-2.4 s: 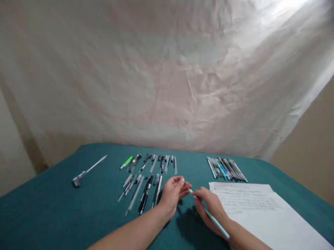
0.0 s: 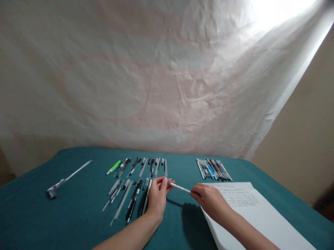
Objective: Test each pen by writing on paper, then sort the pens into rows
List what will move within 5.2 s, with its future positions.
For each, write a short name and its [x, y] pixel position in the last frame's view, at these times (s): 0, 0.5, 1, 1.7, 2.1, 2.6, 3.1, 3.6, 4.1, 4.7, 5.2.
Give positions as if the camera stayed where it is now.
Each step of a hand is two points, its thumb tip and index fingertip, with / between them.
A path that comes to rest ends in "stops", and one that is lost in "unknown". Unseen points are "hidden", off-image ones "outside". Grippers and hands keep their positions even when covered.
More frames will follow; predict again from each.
light blue pen: [187, 190] [230, 168] [228, 171] [226, 172] stops
small translucent pen cap: [170, 183] [224, 160] [223, 163] hidden hidden hidden hidden hidden hidden hidden hidden
frosted clear pen barrel: [166, 168] [166, 168] [166, 168] [166, 168] [166, 165] [175, 174] [174, 189] [166, 183] [167, 184] [170, 185] [170, 186]
thin black ink refill: hidden hidden hidden hidden hidden [173, 176] [164, 182] [189, 199] [194, 192] [180, 186] hidden
left hand: [166, 179]/[165, 179] [175, 186]/[170, 181] [176, 187]/[172, 182] [167, 183]/[167, 181] [169, 185]/[167, 181] [170, 185]/[169, 182] [175, 186]/[176, 183] [165, 180]/[164, 182] [165, 180]/[166, 183] [169, 181]/[169, 184] [169, 181]/[169, 184]
right hand: [192, 192]/[192, 197] [234, 174]/[235, 179] [234, 177]/[232, 178] [176, 176]/[174, 175] [167, 168]/[169, 162] [176, 176]/[176, 179] [171, 194]/[172, 200] [206, 206]/[204, 212] [207, 197]/[204, 202] [187, 180]/[189, 187] [167, 168]/[165, 164]

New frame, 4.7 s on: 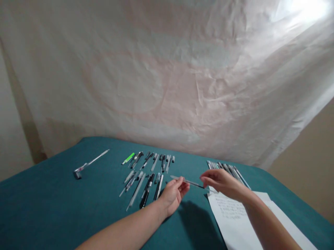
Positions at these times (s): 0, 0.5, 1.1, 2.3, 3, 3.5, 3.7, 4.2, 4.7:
black pen end plug: [173, 162] [173, 162] [175, 165] [201, 183] [201, 184] [200, 183] [200, 184] hidden hidden
right hand: [204, 179]/[203, 186] [179, 164]/[177, 160] [176, 168]/[175, 167] [201, 185]/[200, 181] [200, 186]/[198, 183] [201, 182]/[197, 182] [199, 185]/[198, 185] [199, 187]/[199, 190] [199, 187]/[200, 193]

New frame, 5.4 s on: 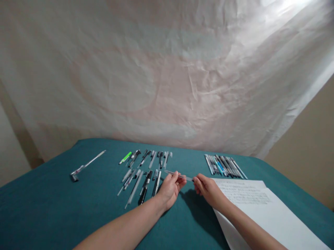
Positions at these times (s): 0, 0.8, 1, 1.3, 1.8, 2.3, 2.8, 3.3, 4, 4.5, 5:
frosted clear pen barrel: [180, 176] [179, 175] [179, 175] [179, 175] [180, 174] [180, 175] [180, 176] [180, 175] [180, 175] [188, 182] [219, 176]
black pen end plug: [194, 180] [193, 178] [193, 178] [193, 178] [194, 179] [194, 179] [194, 180] hidden hidden hidden [230, 183]
left hand: [178, 173]/[179, 175] [177, 172]/[178, 175] [177, 171]/[178, 175] [178, 171]/[179, 175] [179, 171]/[181, 175] [179, 171]/[181, 175] [180, 171]/[182, 175] [180, 172]/[182, 175] [181, 172]/[182, 175] [187, 175]/[189, 181] [207, 197]/[212, 201]
right hand: [195, 179]/[196, 187] [195, 182]/[193, 181] [196, 183]/[193, 181] [196, 182]/[193, 181] [196, 181]/[196, 182] [196, 181]/[197, 185] [197, 178]/[198, 186] [197, 178]/[197, 186] [195, 181]/[197, 189] [198, 178]/[192, 175] [209, 173]/[204, 170]

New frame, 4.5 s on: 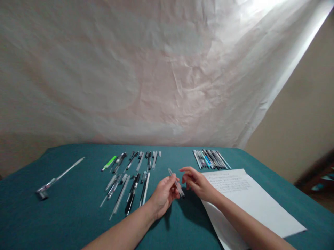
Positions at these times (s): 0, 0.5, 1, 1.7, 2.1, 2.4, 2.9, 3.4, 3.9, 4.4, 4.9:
frosted clear pen barrel: [176, 183] [208, 172] [246, 189] [245, 191] [245, 191] [246, 191] [246, 191] [232, 189] [199, 189] [203, 186] [205, 197]
black pen end plug: hidden [216, 178] [265, 189] [261, 189] [261, 188] [261, 189] [262, 189] [248, 191] [211, 200] [211, 202] [212, 215]
clear pen cap: [160, 153] [160, 153] [160, 153] [160, 153] [160, 153] [160, 153] [160, 153] [160, 153] [165, 155] [170, 156] [176, 176]
left hand: [175, 176]/[178, 181] [195, 196]/[200, 199] [210, 238]/[216, 214] [210, 238]/[216, 215] [210, 238]/[216, 215] [210, 238]/[215, 215] [210, 237]/[215, 215] [194, 205]/[196, 193] [165, 152]/[163, 149] [173, 156]/[173, 154] [175, 174]/[174, 174]
right hand: [186, 177]/[180, 174] [196, 170]/[191, 168] [232, 186]/[233, 192] [232, 190]/[235, 196] [232, 190]/[235, 196] [232, 190]/[236, 196] [233, 189]/[237, 196] [216, 188]/[216, 191] [190, 187]/[182, 187] [191, 187]/[189, 190] [197, 201]/[188, 196]

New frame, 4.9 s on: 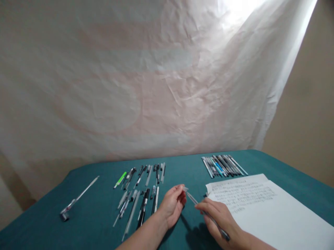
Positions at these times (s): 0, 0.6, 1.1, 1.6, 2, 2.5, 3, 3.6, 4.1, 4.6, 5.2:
frosted clear pen barrel: [208, 215] [206, 212] [207, 220] [199, 212] [197, 187] [240, 163] [239, 165] [236, 168] stops
black pen end plug: [225, 235] [224, 233] [223, 247] [217, 235] hidden hidden hidden hidden hidden hidden hidden
clear pen cap: [185, 189] [188, 192] [191, 195] [184, 190] [181, 178] [233, 156] hidden hidden hidden hidden hidden
frosted clear pen barrel: [163, 172] [163, 172] [163, 172] [163, 172] [163, 172] [163, 172] [163, 172] [163, 172] [165, 173] [182, 177] [185, 179]
left hand: [183, 187]/[183, 187] [186, 189]/[188, 188] [189, 192]/[191, 190] [186, 190]/[184, 185] [180, 186]/[174, 180] [180, 187]/[179, 185] [181, 189]/[180, 186] [171, 188]/[175, 188] [169, 187]/[173, 188] [170, 188]/[175, 188] [176, 188]/[177, 188]
right hand: [208, 218]/[197, 212] [206, 215]/[196, 212] [207, 220]/[198, 220] [201, 221]/[192, 212] [209, 193]/[208, 196] [246, 168]/[248, 172] unknown

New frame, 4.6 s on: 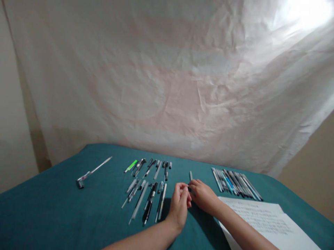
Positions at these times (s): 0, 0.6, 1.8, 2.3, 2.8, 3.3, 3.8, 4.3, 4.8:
frosted clear pen barrel: [192, 180] [194, 182] [186, 186] [181, 185] [182, 185] [181, 185] [190, 188] stops
thin black ink refill: hidden [195, 179] [190, 182] [209, 181] [211, 194] [202, 191] hidden hidden hidden
black pen end plug: [170, 168] [170, 168] [170, 168] [170, 168] [170, 168] [170, 168] [170, 168] [170, 168] [183, 177]
left hand: [186, 187]/[188, 188] [191, 189]/[191, 189] [190, 187]/[191, 190] [180, 183]/[183, 186] [181, 183]/[183, 186] [184, 184]/[186, 186] [190, 187]/[192, 187] stops
right hand: [190, 191]/[188, 191] [201, 191]/[195, 187] [201, 193]/[199, 198] [223, 191]/[217, 192] [231, 203]/[223, 204] [216, 195]/[215, 200] [200, 175]/[198, 181] [172, 169]/[170, 167] [183, 180]/[182, 180]

